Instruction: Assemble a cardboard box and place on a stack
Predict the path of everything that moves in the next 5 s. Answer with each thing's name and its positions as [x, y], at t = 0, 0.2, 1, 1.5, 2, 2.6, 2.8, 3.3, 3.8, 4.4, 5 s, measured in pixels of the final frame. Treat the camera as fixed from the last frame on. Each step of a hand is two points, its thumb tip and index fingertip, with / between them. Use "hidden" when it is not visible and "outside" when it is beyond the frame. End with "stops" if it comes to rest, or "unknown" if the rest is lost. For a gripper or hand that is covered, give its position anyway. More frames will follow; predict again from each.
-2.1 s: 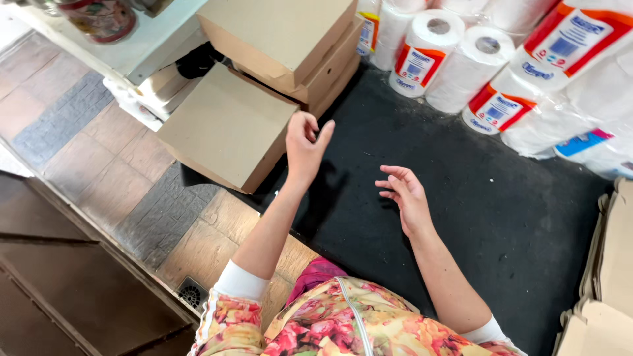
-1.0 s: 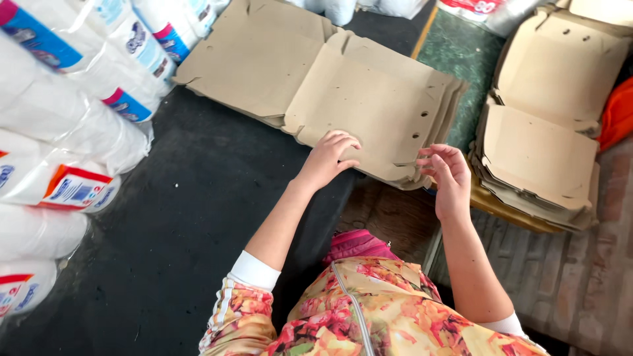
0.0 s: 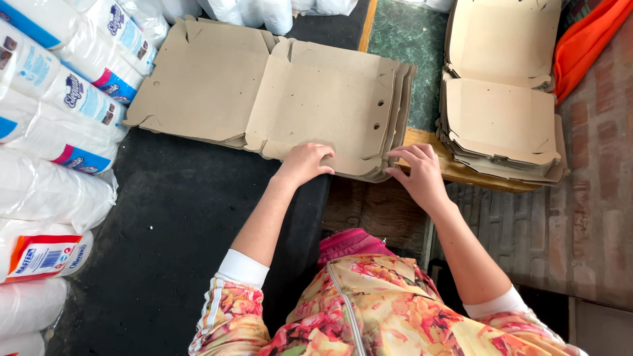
brown cardboard pizza box: [265, 96] [266, 98] [261, 96] [262, 103] [264, 102] [202, 167] [160, 206] [116, 253] [111, 252] [106, 257] [111, 253]
left hand: [333, 174]/[334, 159] [333, 173]/[333, 159] [328, 148]/[332, 150] [204, 154]/[192, 146] [159, 126]/[160, 131] [114, 249]/[85, 207] [53, 337]/[32, 287] outside [69, 339]/[27, 346] [229, 298]/[220, 291] [230, 284]/[221, 292]
right hand: [387, 170]/[391, 155] [377, 174]/[380, 165] [396, 103]/[394, 97] [370, 123]/[365, 106] [383, 130]/[377, 108] [324, 206]/[319, 191] [286, 239]/[289, 227] [253, 266]/[248, 256] [242, 265]/[251, 281] [254, 212]/[236, 218] [231, 232]/[228, 234]

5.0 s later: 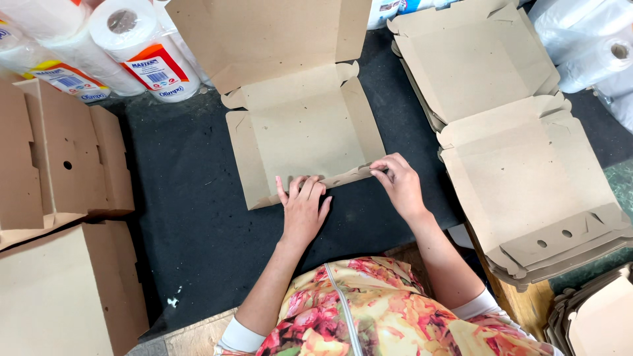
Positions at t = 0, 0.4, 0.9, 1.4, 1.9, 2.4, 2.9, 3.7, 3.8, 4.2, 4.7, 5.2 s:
brown cardboard pizza box: [294, 89] [291, 89] [291, 92] [288, 92] [290, 86] [291, 87] [294, 90] [339, 115] [351, 114] [348, 109] [342, 109] [336, 112]
left hand: [330, 198]/[321, 196] [330, 199]/[322, 198] [305, 208]/[314, 206] [251, 212]/[248, 212] [278, 194]/[276, 193] [280, 197]/[277, 193] [319, 195]/[320, 193] [251, 190]/[256, 179] [297, 199]/[297, 192] [303, 180]/[299, 172] [293, 178]/[296, 172] [294, 178]/[297, 171]
right hand: [373, 171]/[371, 170] [361, 174]/[358, 169] [328, 189]/[330, 174] [293, 192]/[295, 188] [295, 188]/[293, 188] [299, 192]/[299, 188] [371, 118]/[380, 98] [402, 141]/[388, 161] [413, 149]/[398, 161] [407, 147]/[406, 148] [344, 155]/[340, 161] [335, 154]/[335, 161]

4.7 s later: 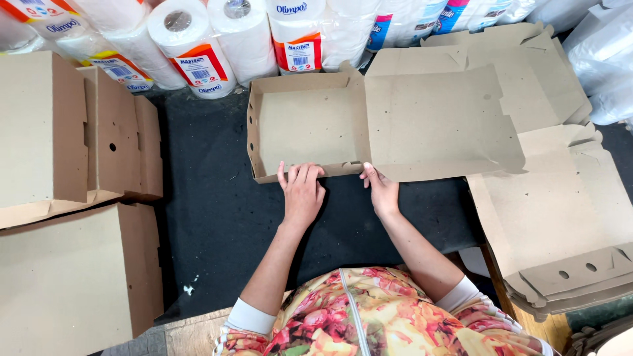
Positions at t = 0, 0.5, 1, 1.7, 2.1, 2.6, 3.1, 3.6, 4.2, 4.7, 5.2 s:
brown cardboard pizza box: [371, 121] [365, 123] [366, 120] [296, 152] [293, 155] [292, 148] [289, 148] [288, 149] [290, 147] [316, 143] [331, 145]
left hand: [316, 183]/[320, 176] [318, 182]/[321, 176] [322, 183]/[321, 177] [245, 211]/[253, 215] [302, 214]/[296, 209] [333, 189]/[330, 184] [335, 188]/[332, 182] [335, 188]/[333, 183] [330, 194]/[330, 192] [308, 93]/[312, 90] [332, 48]/[340, 49]
right hand: [368, 166]/[363, 171] [360, 163]/[358, 170] [351, 163]/[354, 170] [415, 166]/[404, 158] [442, 155]/[417, 149] [428, 196]/[426, 169] [414, 176]/[416, 175] [396, 176]/[399, 177] [414, 161]/[420, 153] [441, 153]/[441, 136] [466, 139]/[463, 117]

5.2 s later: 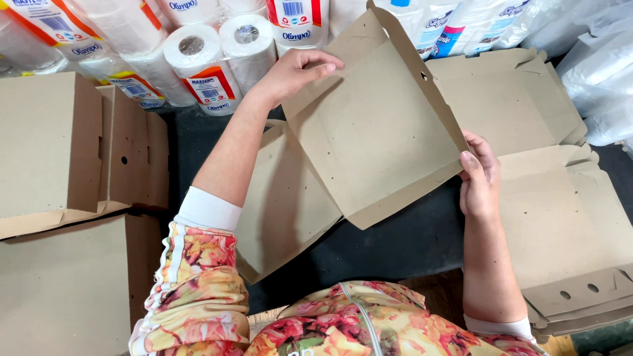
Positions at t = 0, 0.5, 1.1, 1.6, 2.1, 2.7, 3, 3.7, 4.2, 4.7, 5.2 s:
brown cardboard pizza box: [331, 158] [295, 121] [271, 141] [290, 149] [295, 155] [294, 151] [297, 154] [328, 151] [345, 145] [340, 141] [342, 139]
left hand: [334, 69]/[341, 70] [156, 56]/[217, 33] [143, 202]/[164, 150] [202, 243]/[210, 204] [240, 240]/[231, 235] [306, 200]/[302, 200] [314, 195]/[308, 198] [346, 211]/[338, 190] [312, 215]/[316, 204] [241, 220]/[245, 204] [231, 208]/[231, 209]
right hand: [462, 155]/[458, 134] [425, 164]/[421, 142] [307, 245]/[296, 235] [344, 207]/[335, 207] [353, 191]/[348, 196] [358, 191]/[355, 198] [358, 191]/[360, 201] [392, 186]/[395, 195] [372, 195]/[385, 197] [324, 203]/[329, 205] [322, 178]/[337, 185]

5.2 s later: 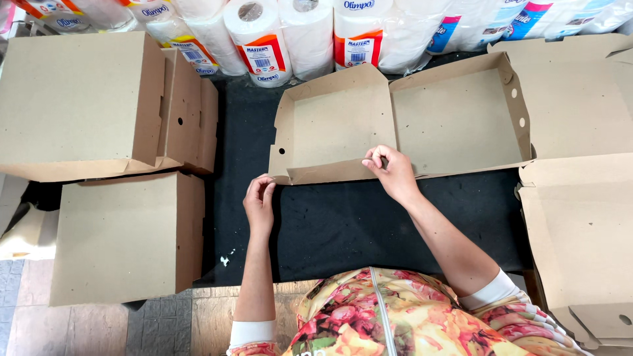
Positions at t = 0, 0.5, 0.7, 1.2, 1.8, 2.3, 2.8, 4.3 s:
brown cardboard pizza box: [392, 124] [394, 122] [395, 121] [390, 123] [356, 128] [393, 116] [388, 126] [385, 131]
left hand: [271, 183]/[272, 183] [297, 181]/[294, 182] [299, 180]/[296, 181] [288, 169]/[263, 165] [264, 114]/[227, 106] [354, 114]/[330, 51] [338, 167]/[313, 130] [328, 170]/[326, 165]
right hand: [366, 162]/[381, 171] [365, 167]/[382, 175] [365, 169]/[382, 175] [359, 171]/[378, 181] [475, 139]/[486, 124] [456, 163]/[460, 152] [456, 170]/[445, 164] [436, 172]/[440, 165]

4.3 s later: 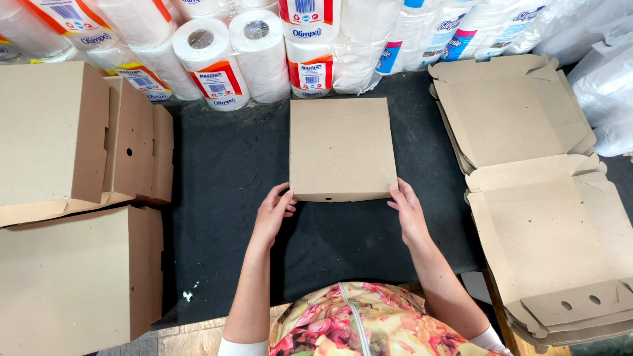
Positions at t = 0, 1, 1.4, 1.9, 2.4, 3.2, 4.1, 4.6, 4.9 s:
brown cardboard pizza box: [341, 148] [263, 133] [10, 130] outside outside outside hidden hidden hidden
flat cardboard box blank: [532, 173] [532, 173] [532, 173] [532, 173] [532, 173] [532, 173] [532, 173] [544, 172] [562, 170]
left hand: [290, 190]/[288, 184] [219, 222]/[199, 193] [55, 243]/[5, 231] outside outside [178, 157]/[102, 162] [491, 255]/[509, 245] [519, 248]/[519, 251] [547, 224]/[546, 225]
right hand: [392, 185]/[396, 177] [367, 182]/[357, 159] [354, 191]/[341, 174] [376, 185]/[368, 179] [372, 188]/[364, 182] [391, 195]/[383, 187] [569, 330]/[569, 316] outside outside

